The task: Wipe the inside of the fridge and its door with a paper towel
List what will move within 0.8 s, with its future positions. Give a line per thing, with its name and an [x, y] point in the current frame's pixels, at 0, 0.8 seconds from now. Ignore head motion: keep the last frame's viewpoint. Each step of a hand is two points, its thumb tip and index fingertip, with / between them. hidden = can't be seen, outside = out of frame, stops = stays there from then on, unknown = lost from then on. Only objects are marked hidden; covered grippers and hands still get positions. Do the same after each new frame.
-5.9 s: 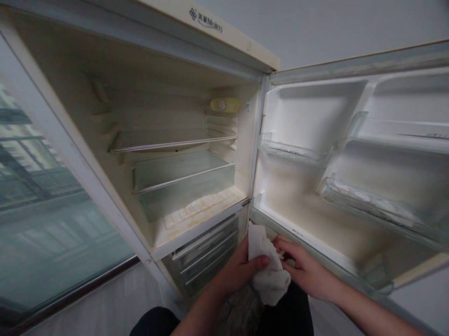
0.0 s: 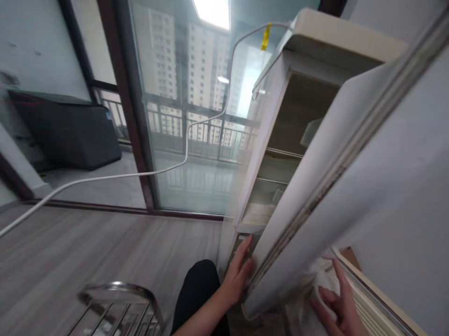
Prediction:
white paper towel: [313, 294] [267, 332]
white fridge door with clear shelves: [337, 191] [314, 147]
left hand: [246, 259]/[249, 239] [248, 231]/[233, 210]
right hand: [308, 291]/[324, 258] [271, 304]/[266, 296]

